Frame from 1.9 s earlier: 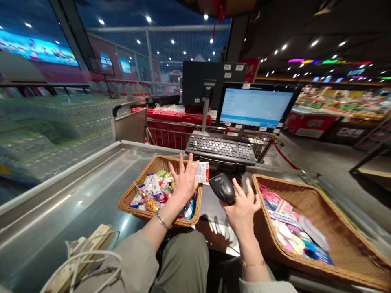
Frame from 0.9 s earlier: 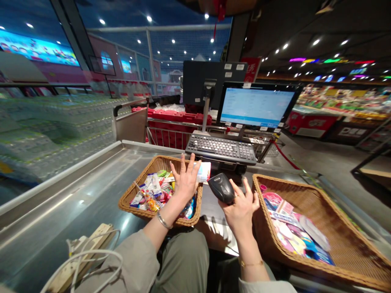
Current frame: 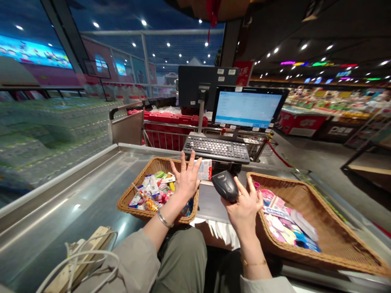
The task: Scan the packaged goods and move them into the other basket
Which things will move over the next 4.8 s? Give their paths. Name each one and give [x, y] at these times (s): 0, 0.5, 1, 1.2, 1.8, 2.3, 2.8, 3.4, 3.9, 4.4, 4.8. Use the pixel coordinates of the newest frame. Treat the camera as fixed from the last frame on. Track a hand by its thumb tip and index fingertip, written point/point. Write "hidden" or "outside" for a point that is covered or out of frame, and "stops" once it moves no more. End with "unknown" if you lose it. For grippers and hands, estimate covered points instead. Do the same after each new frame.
black handheld barcode scanner: [225, 186] [258, 190] [311, 204] [332, 212] [297, 196] [251, 180] [230, 177] [218, 177] [217, 176] [215, 175] [213, 174]
white and red chocolate box: [203, 169] [228, 174] [254, 188] [273, 194] [278, 219] stops
left hand: [198, 178]/[201, 158] [223, 185]/[228, 162] [246, 192]/[259, 175] [261, 196]/[275, 181] [243, 192]/[242, 169] [212, 187]/[210, 166] [183, 180]/[182, 164] [152, 182]/[159, 176] [151, 185]/[157, 180] [163, 185]/[164, 182] [164, 184]/[164, 182]
right hand: [225, 194]/[228, 190] [253, 197]/[262, 189] [295, 207]/[308, 209] [310, 213]/[330, 216] [283, 199]/[296, 201] [245, 186]/[253, 182] [226, 183]/[233, 178] [215, 183]/[220, 180] [214, 181]/[220, 177] [211, 180]/[217, 176] [211, 179]/[217, 175]

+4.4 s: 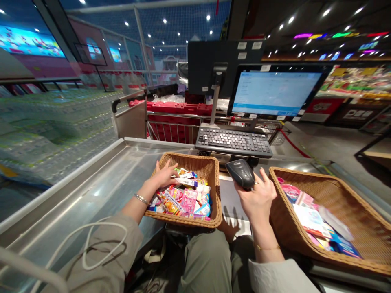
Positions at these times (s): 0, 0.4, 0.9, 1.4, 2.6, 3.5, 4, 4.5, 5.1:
black handheld barcode scanner: [241, 173] [239, 173] [233, 172] [228, 173] [231, 175] [249, 177] [276, 182] [316, 191] [388, 214]
slim white and blue candy pack: [185, 181] [186, 178] [198, 166] [207, 160] [215, 158] [228, 158] [248, 162] [273, 177] [303, 196]
left hand: [178, 182]/[178, 179] [179, 182]/[178, 179] [191, 170]/[189, 169] [200, 165]/[199, 165] [205, 162]/[206, 163] [218, 162]/[217, 163] [233, 165]/[234, 165] [255, 171]/[255, 172] [283, 181]/[279, 183]
right hand: [238, 180]/[243, 175] [237, 179]/[242, 173] [231, 179]/[235, 177] [228, 181]/[231, 179] [233, 184]/[233, 179] [250, 187]/[251, 184] [275, 190]/[276, 184] [309, 196]/[313, 195] [371, 218]/[380, 223]

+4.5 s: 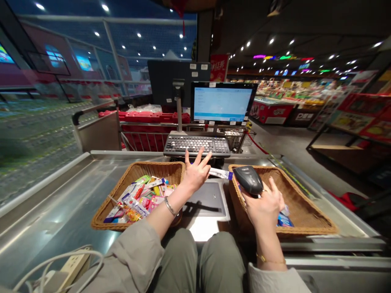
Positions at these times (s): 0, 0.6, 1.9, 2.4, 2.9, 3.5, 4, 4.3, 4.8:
black handheld barcode scanner: [248, 180] [290, 190] [264, 180] [246, 180] [230, 180] stops
slim white and blue candy pack: [220, 173] [242, 186] [244, 194] hidden hidden hidden hidden hidden hidden
pink candy packet: [155, 209] [155, 209] [155, 209] [155, 209] [155, 209] [155, 209] [162, 199] [160, 202] [163, 201]
left hand: [209, 170]/[210, 171] [230, 176]/[229, 179] [211, 185]/[215, 172] [179, 184]/[183, 172] [162, 196]/[166, 189] [166, 201]/[162, 198] [162, 182]/[157, 186] [158, 187]/[156, 183] [157, 209]/[165, 190]
right hand: [242, 184]/[248, 184] [280, 194]/[289, 197] [254, 186]/[262, 190] unknown

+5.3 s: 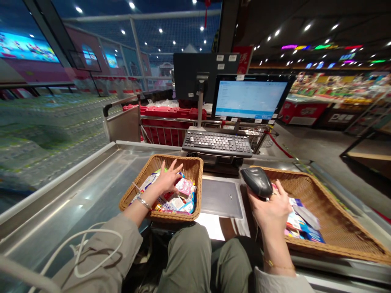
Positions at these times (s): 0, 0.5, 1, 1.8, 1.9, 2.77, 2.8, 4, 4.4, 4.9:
black handheld barcode scanner: [257, 183] [257, 183] [252, 184] [241, 184] [240, 184] [239, 184] [239, 184] [253, 187] [270, 189] [299, 197]
pink candy packet: [185, 186] [189, 181] [190, 179] [205, 167] [207, 167] [212, 168] [212, 168] [220, 169] [231, 171] [248, 176]
left hand: [179, 193]/[183, 179] [184, 185]/[187, 172] [187, 183]/[189, 171] [200, 174]/[201, 159] [203, 175]/[203, 159] [208, 176]/[209, 160] [208, 176]/[209, 160] [215, 177]/[215, 160] [224, 179]/[227, 160] [240, 183]/[245, 163]

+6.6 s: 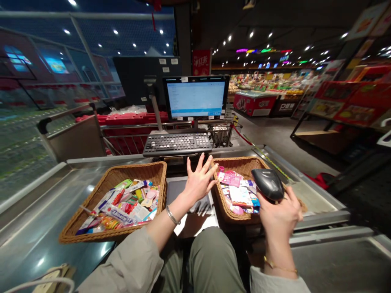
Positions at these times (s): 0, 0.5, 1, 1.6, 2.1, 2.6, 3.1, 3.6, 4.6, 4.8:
black handheld barcode scanner: [268, 185] [241, 177] [213, 175] [194, 177] [194, 179] stops
small white and yellow-green packet: hidden hidden hidden hidden [155, 197] [155, 197] [155, 197] [155, 197] [147, 200] [146, 199]
left hand: [216, 181]/[218, 165] [191, 184]/[191, 168] [163, 188]/[163, 172] [146, 200]/[150, 184] [146, 199]/[155, 190] [152, 201]/[151, 195] [150, 205]/[158, 192] [153, 203]/[160, 194] [143, 197]/[144, 197] [143, 205]/[143, 198]
right hand: [257, 188]/[268, 189] [232, 183]/[241, 184] [206, 182]/[214, 183] [190, 184]/[197, 177] [190, 185]/[198, 179] [190, 186]/[197, 181] [190, 186]/[197, 182] [191, 186]/[199, 182] [189, 187]/[196, 185] [189, 187]/[196, 186]

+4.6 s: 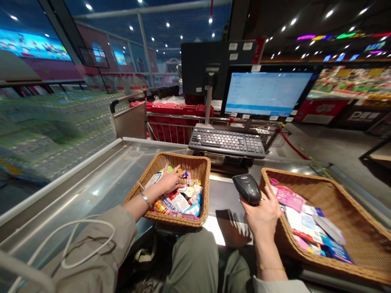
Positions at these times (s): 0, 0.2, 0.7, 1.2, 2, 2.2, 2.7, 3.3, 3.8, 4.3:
black handheld barcode scanner: [247, 188] [246, 188] [247, 188] [244, 185] [239, 186] [237, 188] [234, 189] [236, 189] [244, 190] [264, 193]
small white and yellow-green packet: [188, 190] [187, 189] [186, 190] [189, 179] [204, 170] [208, 170] [209, 170] [213, 169] [220, 169] [229, 172]
left hand: [183, 186]/[183, 186] [183, 194]/[182, 187] [181, 196]/[183, 187] [186, 182]/[185, 177] [200, 174]/[200, 167] [204, 174]/[203, 167] [206, 174]/[204, 166] [209, 173]/[208, 167] [215, 173]/[214, 167] [224, 175]/[223, 167]
right hand: [243, 194]/[249, 193] [243, 194]/[248, 194] [244, 195]/[248, 192] [243, 193]/[249, 186] [239, 195]/[242, 185] [238, 196]/[239, 188] [236, 197]/[236, 191] [239, 198]/[239, 188] [246, 200]/[247, 190] [262, 203]/[266, 194]

